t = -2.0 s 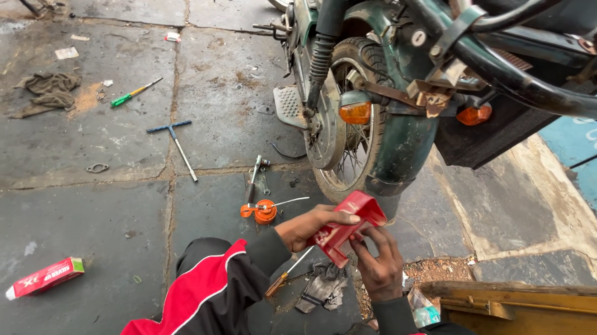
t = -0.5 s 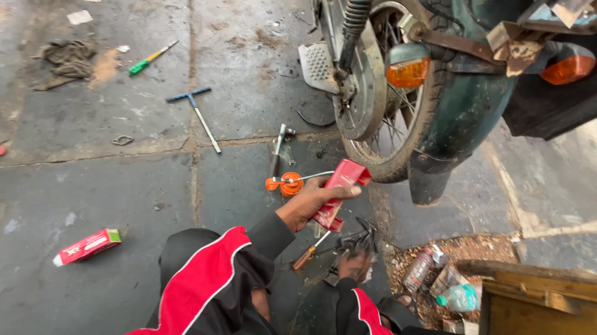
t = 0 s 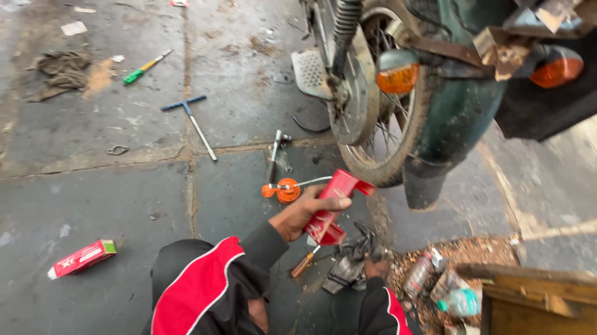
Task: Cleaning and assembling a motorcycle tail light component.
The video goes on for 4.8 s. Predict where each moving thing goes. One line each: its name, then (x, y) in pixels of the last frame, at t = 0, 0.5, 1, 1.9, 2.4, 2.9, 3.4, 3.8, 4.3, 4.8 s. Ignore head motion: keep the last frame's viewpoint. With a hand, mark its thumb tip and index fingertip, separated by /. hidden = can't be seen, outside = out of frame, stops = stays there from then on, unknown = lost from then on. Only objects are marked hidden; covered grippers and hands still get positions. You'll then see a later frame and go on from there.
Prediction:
red tail light cover: (336, 206) (340, 205) (351, 207) (359, 198) (360, 205) (358, 205) (356, 203) (348, 200) (346, 209) (351, 235)
grey checkered rag: (353, 261) (379, 230) (330, 247) (342, 241) (337, 248) (343, 243) (353, 246) (322, 260) (386, 215) (361, 252)
left hand: (343, 201)/(339, 193) (353, 199)/(353, 194) (362, 206)/(364, 197) (372, 192)/(368, 198) (371, 205)/(369, 202) (371, 210)/(367, 198) (370, 205)/(366, 201) (360, 201)/(358, 199) (358, 208)/(351, 210) (365, 243)/(356, 238)
right hand: (359, 263)/(365, 263) (401, 223)/(399, 222) (359, 211)/(360, 199) (375, 225)/(365, 202) (361, 234)/(357, 218) (328, 265)/(339, 222) (360, 239)/(361, 234) (353, 248)/(346, 235) (402, 215)/(402, 202) (379, 237)/(373, 226)

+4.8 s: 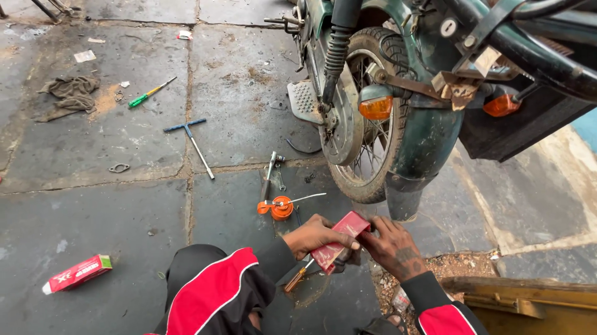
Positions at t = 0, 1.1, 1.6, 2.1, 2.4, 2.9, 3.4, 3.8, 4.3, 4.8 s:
red tail light cover: (340, 239) (341, 234) (347, 235) (362, 235) (365, 231) (351, 224) (330, 202) (337, 189) (338, 187) (355, 204)
grey checkered rag: (349, 257) (367, 246) (349, 258) (348, 224) (347, 244) (345, 269) (344, 287) (368, 292) stops
left hand: (352, 245)/(345, 243) (351, 234)/(350, 232) (357, 239)/(358, 230) (371, 248)/(371, 224) (376, 244)/(374, 220) (361, 234)/(360, 212) (338, 199)/(334, 192) (345, 181)/(342, 183) (346, 178)/(345, 180) (365, 194)/(361, 198)
right hand: (365, 242)/(360, 231) (370, 234)/(375, 232) (362, 232)/(365, 223) (364, 235)/(371, 225) (366, 235)/(371, 223) (345, 245)/(344, 232) (375, 269)/(374, 263) (323, 269)/(326, 267) (285, 253)/(289, 253) (282, 275)/(283, 278)

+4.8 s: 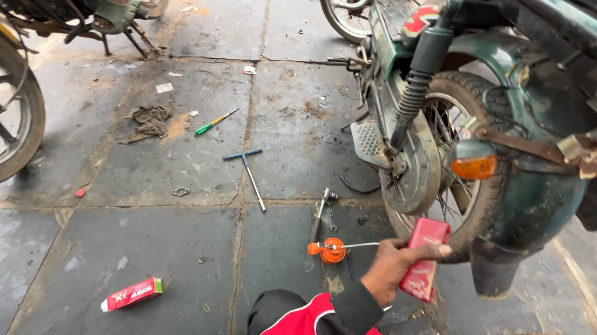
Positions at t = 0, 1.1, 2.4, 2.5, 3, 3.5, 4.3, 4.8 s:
red tail light cover: (424, 258) (456, 304) (463, 311) (463, 309) (460, 303) (463, 306) (468, 306) (435, 272)
clear plastic lens insert: hidden outside (514, 329) (512, 327) (499, 315) (506, 311) (509, 313) outside
left hand: (439, 250)/(430, 249) (468, 287)/(473, 296) (475, 307)/(476, 304) (475, 304)/(477, 301) (466, 295)/(475, 290) (473, 315)/(478, 296) (472, 310)/(484, 290) (446, 263)/(447, 256)
right hand: (324, 316)/(325, 318) outside (486, 313)/(510, 304) (486, 314)/(507, 304) (486, 318)/(477, 304) (488, 319)/(476, 306) (486, 319)/(477, 307) (566, 328)/(563, 315)

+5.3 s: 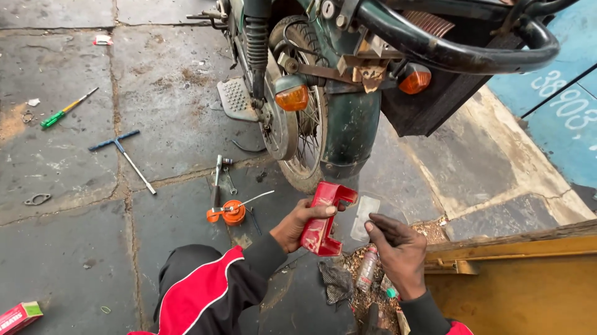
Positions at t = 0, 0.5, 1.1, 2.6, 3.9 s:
clear plastic lens insert: (364, 219) (353, 225) (348, 227) (347, 221) (353, 222)
left hand: (330, 210)/(341, 208) (329, 210)/(341, 208) (334, 220)/(344, 215) (332, 221)/(347, 206) (328, 231)/(351, 201)
right hand: (370, 228)/(372, 216) (357, 232)/(367, 219) (353, 235)/(362, 221) (342, 245)/(343, 239) (349, 242)/(351, 241)

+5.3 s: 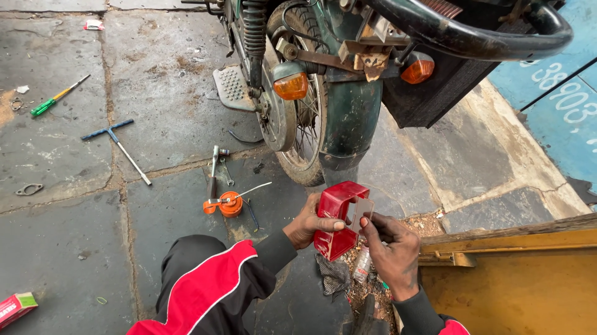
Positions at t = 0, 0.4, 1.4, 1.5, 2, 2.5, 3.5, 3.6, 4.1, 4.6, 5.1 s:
red tail light cover: (338, 220) (337, 219) (338, 218) (339, 218) (340, 218) (344, 223) (344, 224) (344, 225) (342, 231) (347, 228) (345, 240)
clear plastic lens insert: (360, 216) (366, 217) (366, 215) (366, 216) (366, 217) (366, 219) (362, 217) (361, 218) (358, 224) (364, 227) (357, 235)
left hand: (339, 226)/(350, 199) (337, 224)/(352, 196) (340, 223)/(351, 198) (341, 223)/(350, 199) (341, 223)/(353, 200) (342, 225)/(357, 202) (347, 230)/(354, 213) (346, 232)/(353, 216) (350, 234)/(356, 218) (336, 212)/(351, 205) (349, 251)/(344, 219)
right hand: (365, 223)/(367, 214) (369, 224)/(371, 216) (369, 224)/(372, 218) (368, 224)/(371, 218) (369, 224)/(372, 218) (365, 225)/(365, 219) (365, 223)/(367, 218) (362, 223)/(363, 219) (358, 225)/(357, 218) (355, 232)/(358, 212) (347, 240)/(357, 221)

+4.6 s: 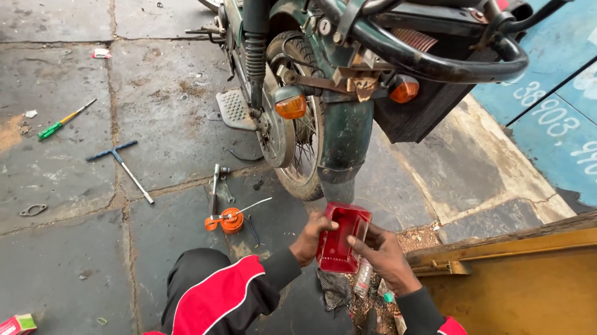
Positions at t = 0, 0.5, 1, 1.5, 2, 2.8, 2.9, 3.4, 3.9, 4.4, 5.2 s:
red tail light cover: (343, 238) (342, 251) (352, 241) (358, 237) (361, 234) (351, 247) (350, 248) (346, 246) (344, 247) (344, 238) (348, 242)
clear plastic lens insert: (359, 237) (352, 245) (359, 237) (360, 229) (361, 224) (355, 227) (355, 227) (352, 226) (356, 231) (358, 226) (362, 229)
left hand: (332, 223)/(346, 216) (345, 260)/(340, 230) (351, 250)/(341, 217) (346, 235)/(351, 217) (345, 227)/(354, 219) (342, 230)/(332, 230) (342, 230)/(331, 231) (337, 237)/(330, 232) (336, 229)/(327, 224) (346, 235)/(354, 214) (356, 254)/(361, 234)
right hand: (350, 242)/(353, 223) (343, 250)/(352, 232) (357, 241)/(365, 235) (356, 242)/(377, 217) (359, 233)/(383, 210) (355, 228)/(351, 215) (355, 228)/(350, 215) (349, 225)/(347, 216) (351, 231)/(351, 224) (356, 225)/(358, 219) (359, 235)/(359, 228)

